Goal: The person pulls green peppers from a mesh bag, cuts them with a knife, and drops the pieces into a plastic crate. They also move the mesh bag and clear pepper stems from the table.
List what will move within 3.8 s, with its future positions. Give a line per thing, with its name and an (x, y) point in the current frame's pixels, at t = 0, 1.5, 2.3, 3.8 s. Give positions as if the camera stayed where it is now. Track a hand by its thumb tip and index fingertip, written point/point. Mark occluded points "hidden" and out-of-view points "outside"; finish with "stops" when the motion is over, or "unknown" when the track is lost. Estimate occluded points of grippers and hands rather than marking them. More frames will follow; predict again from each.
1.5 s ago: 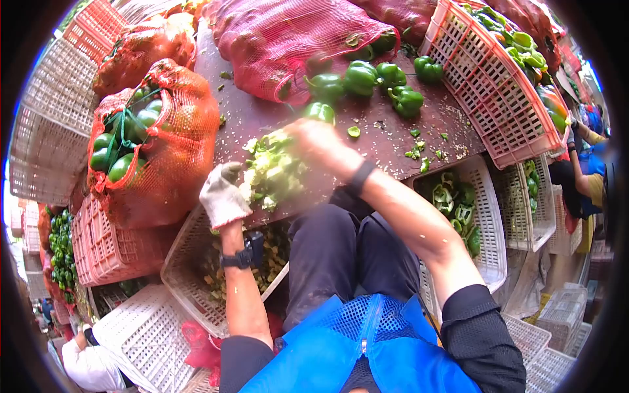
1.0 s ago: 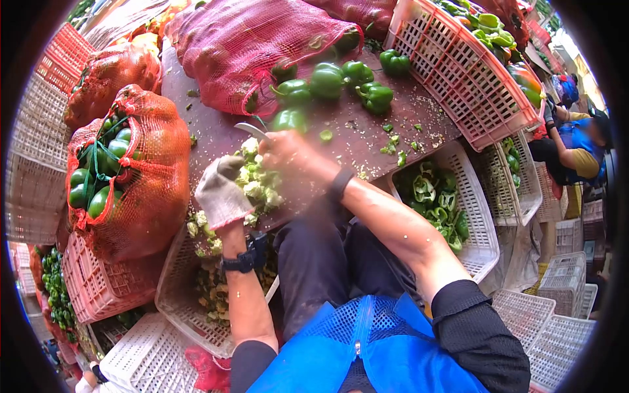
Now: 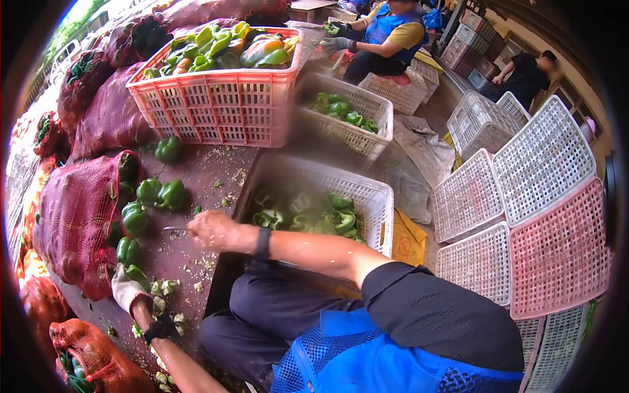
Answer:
curved knife: (175, 229) (259, 193) (260, 185) (225, 188)
green bell pepper: (138, 278) (262, 232) (248, 220) hidden
left hand: (117, 262)/(126, 265) (238, 222)/(234, 207) (228, 198)/(251, 192) (226, 206)/(224, 199)
right hand: (197, 238)/(197, 235) (251, 222)/(243, 212) (265, 217)/(256, 191) (232, 215)/(220, 201)

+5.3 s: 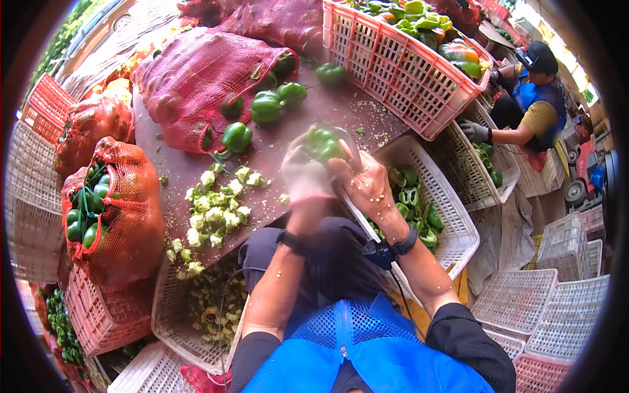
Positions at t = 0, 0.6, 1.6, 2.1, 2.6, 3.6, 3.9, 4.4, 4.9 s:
curved knife: (352, 150) hidden hidden (130, 371) (354, 138) (419, 159) (420, 158) (414, 164) (392, 181)
green bell pepper: (324, 146) (320, 161) (343, 128) (337, 143) (330, 158) (398, 183) (395, 181) hidden hidden
left hand: (324, 144)/(313, 132) (325, 167)/(324, 149) (307, 138)/(300, 132) (284, 146)/(286, 143) (320, 186)/(309, 166) (397, 198)/(398, 178) (392, 190)/(384, 179) (361, 172)/(364, 171) (239, 127)/(235, 130)
right hand: (335, 161)/(336, 152) (345, 184)/(349, 195) (337, 151)/(336, 134) (296, 162)/(297, 143) (332, 166)/(334, 151) (394, 195)/(394, 173) (396, 188)/(398, 175) (398, 193)/(398, 188) (395, 202)/(398, 192)

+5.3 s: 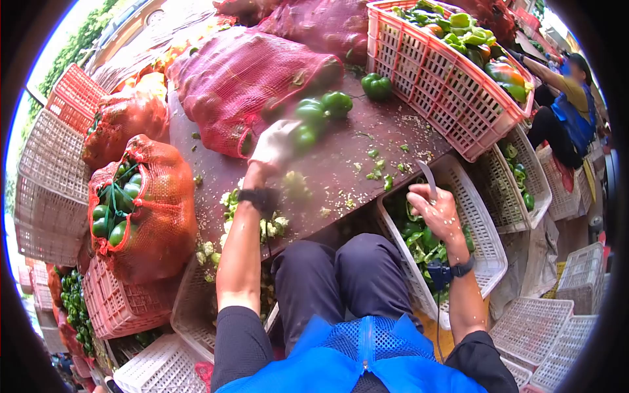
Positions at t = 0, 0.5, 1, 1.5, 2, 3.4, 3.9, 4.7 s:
curved knife: (429, 179) (430, 171) (419, 190) (408, 206) hidden hidden (454, 176) (376, 132)
green bell pepper: (303, 136) (390, 185) (395, 179) (373, 161) (412, 186) (422, 205) (437, 197) hidden
left hand: (297, 141)/(302, 124) (379, 176)/(377, 169) (400, 182)/(389, 163) (357, 136)/(382, 143) (407, 175)/(405, 160) (427, 200)/(425, 189) (431, 209)/(430, 189) (308, 170)/(308, 164)
right hand: (413, 196)/(410, 192) (396, 202)/(397, 167) (410, 217)/(428, 181) (411, 220)/(417, 223) (441, 217)/(446, 173) (435, 213)/(436, 186) (440, 188)/(446, 177) (365, 157)/(365, 140)

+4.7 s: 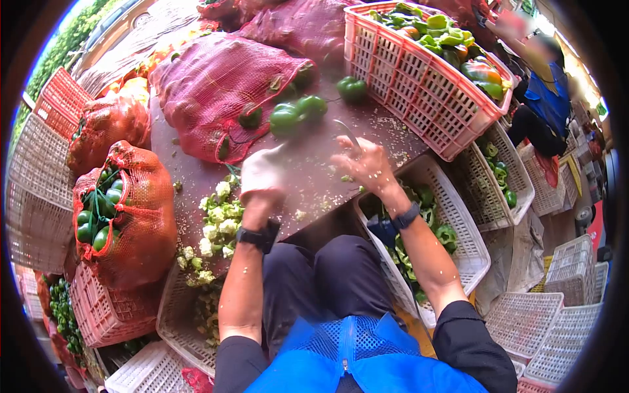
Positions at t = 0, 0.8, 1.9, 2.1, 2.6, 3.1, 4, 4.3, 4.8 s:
curved knife: (348, 135) (328, 116) (392, 192) (399, 188) (425, 173) (493, 212) hidden hidden (396, 187)
green bell pepper: (286, 120) (317, 150) (329, 166) (355, 178) (380, 190) (375, 178) (401, 205) (416, 221) hidden
left hand: (282, 174)/(283, 168) (305, 152)/(306, 129) (329, 161)/(333, 155) (343, 164)/(357, 166) (384, 183)/(389, 176) (344, 151)/(364, 148) (399, 197)/(403, 196) (413, 211)/(411, 206) (380, 184)/(373, 175)
right hand: (337, 159)/(338, 143) (322, 140)/(319, 133) (375, 213)/(376, 205) (362, 200)/(369, 159) (395, 205)/(392, 185) (473, 217)/(464, 205) (415, 207)/(420, 189) (439, 200)/(447, 189) (385, 210)/(387, 181)

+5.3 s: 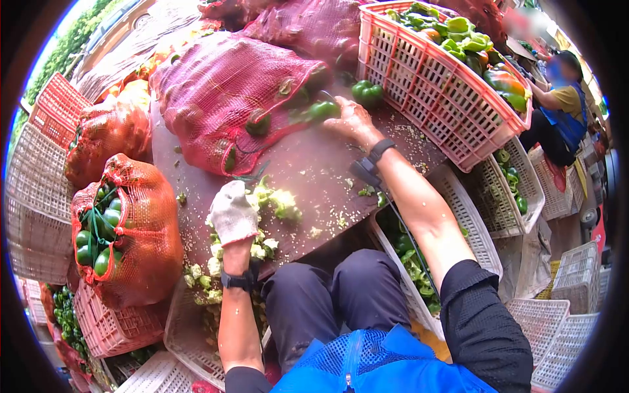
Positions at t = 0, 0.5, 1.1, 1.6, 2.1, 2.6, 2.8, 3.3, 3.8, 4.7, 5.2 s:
curved knife: (330, 98) (351, 131) (389, 200) (410, 199) (431, 199) (480, 222) (467, 217) (434, 205) hidden hidden (415, 190)
green bell pepper: (323, 111) (333, 157) (360, 174) (382, 198) (400, 213) (406, 211) (411, 217) (396, 192) (410, 195) hidden hidden
left hand: (247, 214)/(240, 200) (331, 187)/(328, 177) (364, 228)/(361, 227) (357, 172)/(366, 163) (388, 189)/(384, 182) (389, 174)/(410, 194) (399, 185)/(409, 197) (384, 188)/(384, 178) (397, 189)/(393, 193) (426, 205)/(422, 194) (254, 189)/(255, 182)
right hand: (328, 121)/(337, 98) (340, 170)/(338, 143) (385, 206)/(383, 206) (392, 224)/(400, 177) (403, 235)/(402, 202) (453, 241)/(472, 212) (432, 239)/(436, 211) (434, 217)/(436, 196) (439, 217)/(439, 205) (426, 223)/(425, 209) (417, 211)/(419, 200)

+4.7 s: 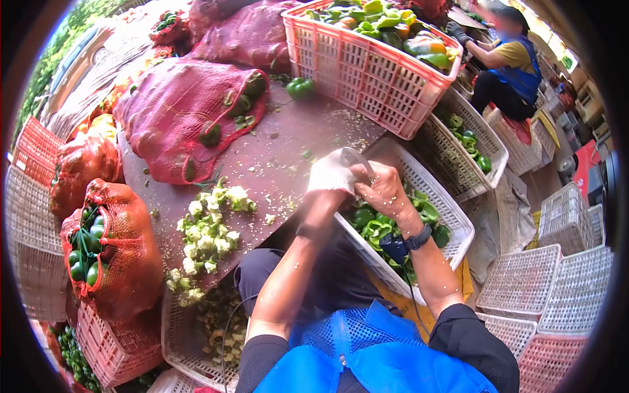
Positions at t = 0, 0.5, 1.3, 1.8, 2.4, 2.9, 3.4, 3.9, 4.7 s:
curved knife: hidden (354, 163) hidden hidden (349, 194) (358, 199) (351, 175) (373, 176) hidden
green bell pepper: (301, 88) (301, 88) (300, 91) (324, 164) (311, 197) (310, 194) (321, 186) (348, 190) (387, 187)
left hand: (359, 171)/(354, 163) (210, 189)/(211, 184) (195, 203)/(199, 198) (310, 163)/(308, 141) (290, 178)/(300, 170) (280, 204)/(277, 200) (319, 193)/(306, 177) (342, 207)/(338, 176) (385, 175)/(389, 165)
right hand: (359, 186)/(355, 174) (359, 182)/(360, 172) (303, 103)/(302, 82) (343, 144)/(322, 156) (345, 210)/(350, 207) (352, 220)/(355, 212) (328, 199)/(330, 169) (351, 203)/(348, 176) (404, 171)/(388, 175)

